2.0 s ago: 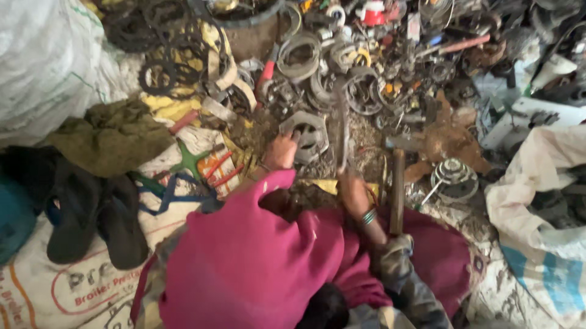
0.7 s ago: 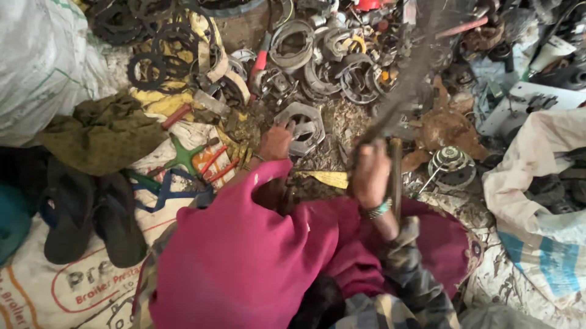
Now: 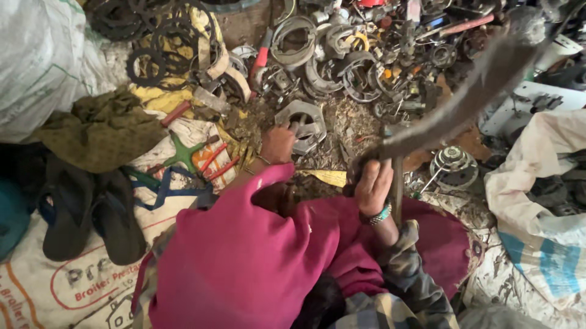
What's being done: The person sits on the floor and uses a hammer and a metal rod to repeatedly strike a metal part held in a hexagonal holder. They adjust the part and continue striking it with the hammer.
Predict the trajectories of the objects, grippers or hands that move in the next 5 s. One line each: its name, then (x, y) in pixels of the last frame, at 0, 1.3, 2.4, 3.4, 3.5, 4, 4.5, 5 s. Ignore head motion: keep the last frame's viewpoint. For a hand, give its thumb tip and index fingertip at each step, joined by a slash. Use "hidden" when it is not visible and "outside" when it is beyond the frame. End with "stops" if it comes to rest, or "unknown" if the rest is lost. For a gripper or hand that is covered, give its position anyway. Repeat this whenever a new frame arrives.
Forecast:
curved machete blade: (451, 114) (327, 137) (333, 142) (435, 131) (416, 150) (420, 162) (462, 150) (438, 136)
left hand: (292, 140)/(293, 127) (294, 138)/(292, 133) (290, 136)/(291, 130) (290, 143)/(291, 135) (288, 152)/(288, 147) (290, 145)/(291, 134) (295, 145)/(290, 145) (291, 142)/(290, 141)
right hand: (370, 163)/(361, 159) (335, 180)/(340, 178) (337, 169)/(340, 167) (369, 172)/(364, 169) (355, 173)/(354, 170) (359, 178)/(355, 171) (371, 173)/(364, 167) (367, 169)/(358, 168)

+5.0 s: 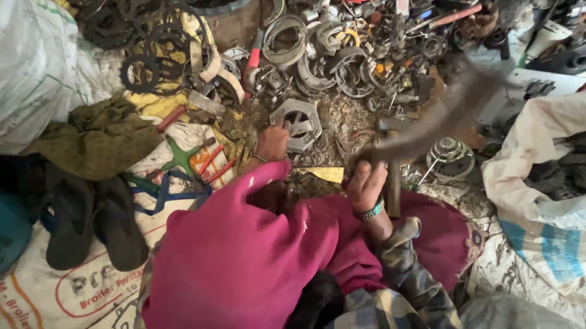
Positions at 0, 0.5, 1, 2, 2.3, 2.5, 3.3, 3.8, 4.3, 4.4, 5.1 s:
curved machete blade: (430, 126) (387, 107) (346, 117) (356, 128) (401, 136) (327, 131) (431, 133) (383, 139) (381, 130) (364, 131) (337, 132)
small metal part: (286, 126) (271, 129) (261, 104) (282, 127) stops
left hand: (285, 139)/(284, 137) (270, 143)/(273, 134) (266, 119)/(267, 109) (285, 135)/(282, 131) (285, 138)/(286, 125) (285, 136)/(286, 128) (283, 138)/(284, 125) (282, 144)/(282, 139) (284, 144)/(285, 127) (283, 143)/(286, 129) (282, 137)/(286, 124)
right hand: (360, 163)/(352, 162) (358, 157)/(358, 153) (336, 163)/(339, 164) (344, 165)/(351, 162) (350, 168)/(354, 162) (327, 166)/(335, 164) (371, 167)/(366, 159) (345, 172)/(347, 169) (348, 167)/(351, 161) (338, 167)/(343, 161) (333, 166)/(338, 161)

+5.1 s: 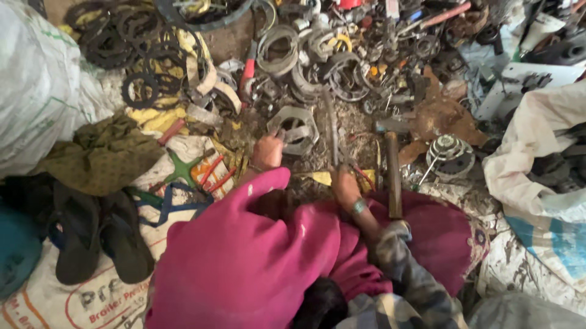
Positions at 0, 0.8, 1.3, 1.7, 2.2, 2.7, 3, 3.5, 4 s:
curved machete blade: (332, 135) (370, 126) (340, 128) (355, 126) (357, 126) (354, 129) (317, 144) (312, 135) (326, 137)
right hand: (331, 168)/(335, 163) (345, 171)/(347, 166) (336, 175)/(343, 173) (345, 170)/(351, 165) (346, 170)/(349, 168) (343, 169)/(346, 167) (326, 173)/(333, 172) stops

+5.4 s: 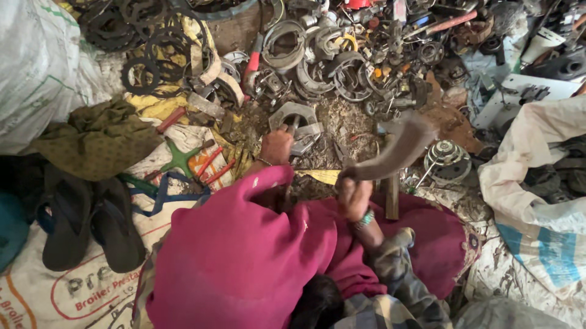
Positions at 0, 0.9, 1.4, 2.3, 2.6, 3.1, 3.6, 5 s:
curved machete blade: (389, 160) (408, 130) (414, 127) (359, 116) (318, 131) (329, 142) (345, 126) hidden
small metal part: (290, 130) (288, 129) (287, 129) (283, 131) (283, 132) (285, 132) (283, 131) (338, 128)
left hand: (290, 139)/(287, 142) (289, 143)/(287, 142) (285, 144)/(283, 144) (282, 140)/(281, 139) (287, 141)/(284, 138) (283, 140)/(284, 135) (288, 142)/(283, 131) (341, 152)/(334, 123)
right hand: (344, 177)/(343, 174) (356, 174)/(355, 173) (364, 173)/(361, 170) (345, 171)/(348, 166) (323, 170)/(327, 170) (329, 175)/(335, 172) (343, 163)/(349, 164) (340, 131)/(330, 122)

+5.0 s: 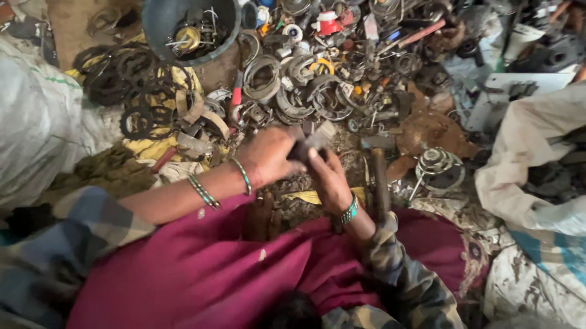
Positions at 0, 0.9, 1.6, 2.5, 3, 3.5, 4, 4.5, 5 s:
curved machete blade: hidden (306, 139) (308, 153) (305, 157) (310, 163) (313, 124) (328, 122) (347, 111) (365, 117)
small metal part: (306, 146) (303, 177) (268, 134) (274, 129) (278, 131) (284, 134) stops
left hand: (308, 169)/(298, 143) (306, 167)/(301, 165) (256, 120)/(255, 145) (265, 111)/(258, 132) (267, 115)/(258, 132) (274, 118)/(267, 135) stops
right hand: (309, 148)/(302, 141) (313, 203)/(300, 181) (316, 183)/(326, 182) (311, 187)/(324, 185) (324, 174)/(316, 189) (310, 186)/(323, 161) (315, 182)/(328, 163) (327, 175)/(344, 156) (325, 178)/(338, 167)

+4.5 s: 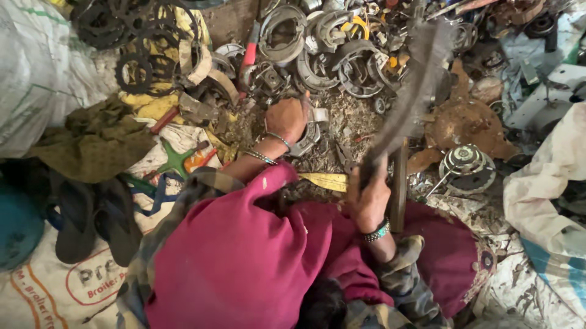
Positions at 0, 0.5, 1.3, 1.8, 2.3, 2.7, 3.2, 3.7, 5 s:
curved machete blade: (403, 111) (424, 122) (337, 133) (334, 131) (336, 137) (441, 159) (440, 161) (484, 146) (331, 133)
small metal part: (316, 114) (316, 115) (312, 111) (310, 111) (310, 112) (308, 111) (312, 116) (311, 111) (303, 111)
left hand: (306, 96)/(296, 116) (307, 97)/(295, 115) (299, 93)/(289, 116) (298, 93)/(288, 114) (297, 95)/(287, 116) (296, 94)/(286, 115) (304, 103)/(291, 117) (300, 94)/(288, 114) (295, 103)/(281, 115)
right hand: (357, 176)/(383, 159) (355, 179)/(373, 169) (330, 179)/(344, 160) (327, 177)/(341, 160) (327, 175)/(340, 167) (351, 168)/(364, 163) (351, 171)/(357, 166) (364, 167)/(372, 164) (329, 181)/(337, 173)

